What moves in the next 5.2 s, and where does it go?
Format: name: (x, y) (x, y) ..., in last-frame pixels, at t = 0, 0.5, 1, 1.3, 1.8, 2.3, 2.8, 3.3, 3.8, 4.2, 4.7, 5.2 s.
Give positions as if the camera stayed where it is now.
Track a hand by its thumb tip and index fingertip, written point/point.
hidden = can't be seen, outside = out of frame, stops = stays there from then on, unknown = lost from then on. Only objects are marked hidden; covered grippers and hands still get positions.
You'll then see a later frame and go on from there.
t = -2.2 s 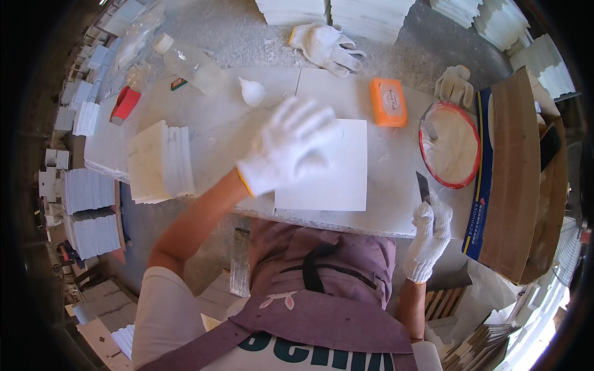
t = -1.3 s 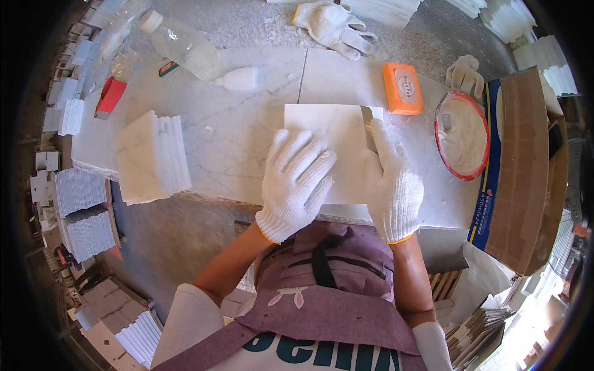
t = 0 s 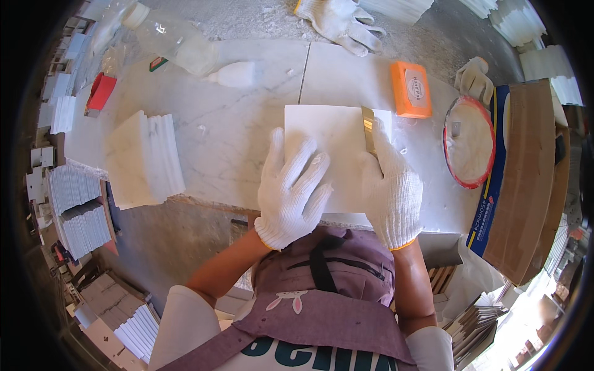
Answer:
flat metal scraper blade: (369, 131) (360, 118) (357, 116) (356, 120) (356, 119) (330, 181) (416, 199) (416, 161) (361, 107) (356, 106) (345, 108) (346, 113)
left hand: (319, 186)/(319, 159) (319, 184)/(318, 161) (317, 183)/(319, 159) (317, 180)/(319, 157) (317, 178)/(321, 156) (339, 203)/(336, 191) (352, 181)/(344, 142) (364, 190)/(373, 156) (325, 197)/(329, 176) stops
right hand: (369, 159)/(379, 123) (361, 144)/(371, 111) (360, 144)/(365, 110) (359, 150)/(358, 117) (366, 155)/(368, 119) (342, 218)/(347, 175) (410, 215)/(409, 204) (418, 186)/(424, 158) (390, 129)/(381, 108) (386, 124)/(373, 105) (379, 115)/(361, 97) (380, 124)/(359, 104)

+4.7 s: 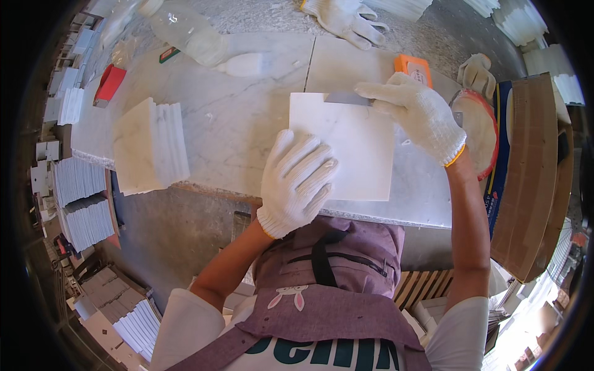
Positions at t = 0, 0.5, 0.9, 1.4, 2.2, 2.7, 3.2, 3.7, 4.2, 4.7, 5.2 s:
flat metal scraper blade: (350, 98) (350, 104) (351, 107) (352, 104) (409, 221) (406, 218) (334, 128) (340, 153) (415, 203) (395, 196) (456, 174)
left hand: (327, 184)/(332, 164) (328, 184)/(333, 164) (325, 183)/(332, 164) (327, 180)/(332, 162) (369, 153)/(373, 121) (347, 181)/(344, 168) (302, 191)/(307, 179) (265, 180)/(269, 167) (256, 164)/(242, 135) (288, 192)/(279, 164) (275, 163)/(268, 142)
right hand: (383, 105)/(366, 88) (384, 114)/(363, 95) (386, 122)/(364, 100) (386, 118)/(367, 99) (396, 236)/(382, 230) (398, 229)/(389, 216) (363, 141)/(361, 130) (368, 168)/(365, 152) (407, 221)/(404, 211) (396, 215)/(392, 204) (447, 198)/(448, 184)

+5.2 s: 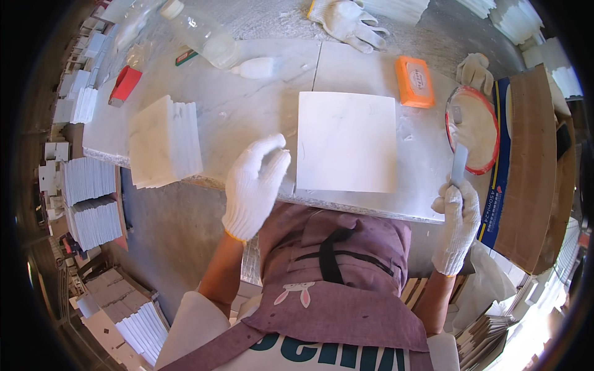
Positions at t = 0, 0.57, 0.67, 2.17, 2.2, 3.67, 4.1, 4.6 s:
flat metal scraper blade: (459, 167) (445, 173) (434, 178) (410, 188) (412, 187) (452, 198) (485, 166) (466, 151)
square white marble tile: (347, 141) (347, 141) (347, 141) (343, 140) (345, 138) (419, 170) (409, 163) (413, 161)
left hand: (285, 158)/(278, 139) (262, 79)/(253, 62) (261, 86)/(254, 67) (317, 163)/(309, 160) (318, 161)/(310, 158) (406, 136)/(399, 138) (385, 125)/(382, 131) (387, 124)/(383, 132)
right hand: (450, 191)/(451, 178) (445, 199)/(446, 184) (431, 199)/(428, 190) (406, 199)/(404, 191) (411, 197)/(408, 188) (446, 209)/(444, 207) (490, 189)/(489, 175) (475, 164)/(474, 154)

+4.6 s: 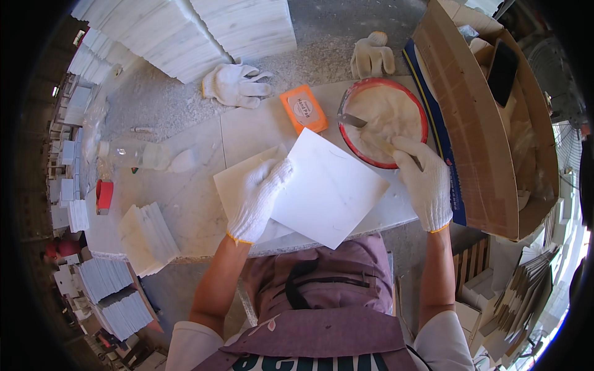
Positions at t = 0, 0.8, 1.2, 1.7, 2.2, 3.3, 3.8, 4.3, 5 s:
flat metal scraper blade: (386, 147) (368, 150) (368, 150) (376, 145) (363, 149) (360, 150) (401, 144) hidden hidden
square white marble tile: (325, 187) (324, 185) (324, 186) (325, 185) (325, 186) (326, 187) (329, 184) (337, 187) (366, 163)
left hand: (287, 167)/(292, 172) (283, 164)/(290, 165) (284, 162)/(291, 164) (284, 162)/(291, 163) (283, 160)/(293, 165) (285, 161)/(292, 166) (289, 159)/(296, 162) (299, 160)/(308, 157) (326, 174)/(328, 161)
right hand: (400, 155)/(398, 144) (392, 161)/(389, 148) (389, 164)/(386, 150) (398, 158)/(397, 144) (388, 161)/(386, 149) (388, 164)/(387, 152) (416, 155)/(418, 142) (259, 181)/(251, 142) (172, 170)/(178, 149)

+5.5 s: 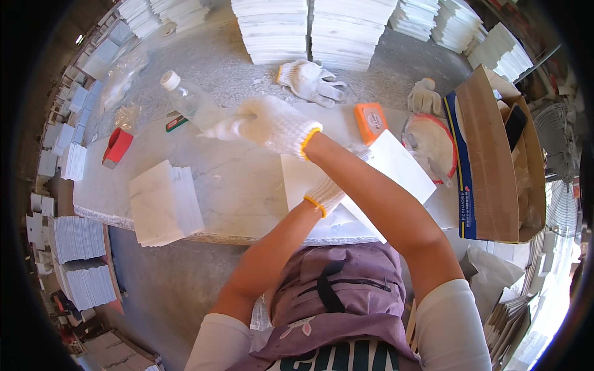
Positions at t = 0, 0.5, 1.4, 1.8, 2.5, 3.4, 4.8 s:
square white marble tile: (387, 182) (383, 188) (379, 191) stops
small white squeeze bottle: (226, 130) (436, 161) (425, 179) (426, 179) (425, 179) (452, 166) (305, 91)
left hand: (360, 166)/(361, 156) (364, 153)/(365, 162) (359, 161)/(359, 167) (363, 161)/(359, 170) (363, 160)/(360, 170) (362, 161)/(359, 169) (336, 165)/(333, 156)
right hand: (230, 133)/(243, 122) (452, 171)/(442, 157) (440, 174)/(433, 167) (439, 173)/(433, 165) (438, 172)/(433, 165) (461, 182)/(438, 166) (304, 108)/(308, 92)

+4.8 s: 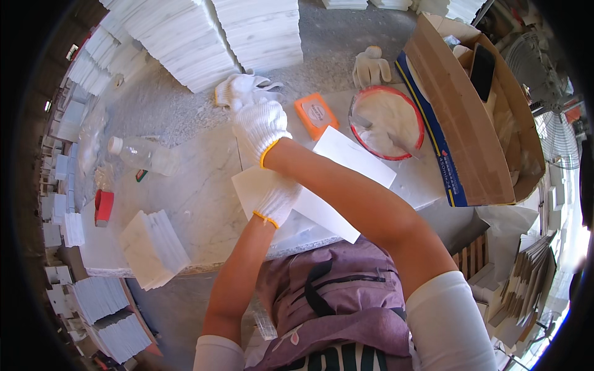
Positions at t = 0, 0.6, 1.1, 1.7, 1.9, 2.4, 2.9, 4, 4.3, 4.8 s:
flat metal scraper blade: (401, 144) (404, 147) (402, 135) (397, 145) (390, 144) (382, 148) (371, 155) (413, 155) (392, 160) (361, 163)
square white marble tile: (342, 181) (334, 185) (333, 184) (333, 187) (332, 187) (331, 189) (334, 188) (313, 139) (295, 195) (295, 202)
small white squeeze bottle: (239, 108) (241, 131) stops
left hand: (293, 169)/(289, 160) (307, 162)/(312, 168) (301, 162)/(307, 168) (304, 163)/(308, 167) (303, 163)/(307, 166) (303, 164)/(307, 166) (307, 161)/(310, 168) (329, 94)/(293, 103) (284, 155)/(276, 165) (289, 167)/(276, 169)
right hand: (242, 124)/(242, 107) (418, 160)/(429, 137) (424, 150)/(422, 139) (420, 159)/(414, 150) (411, 156)/(408, 149) (407, 153)/(402, 149) (398, 163)/(394, 155) (436, 173)/(430, 162) (414, 174)/(411, 164) (382, 174)/(376, 170)

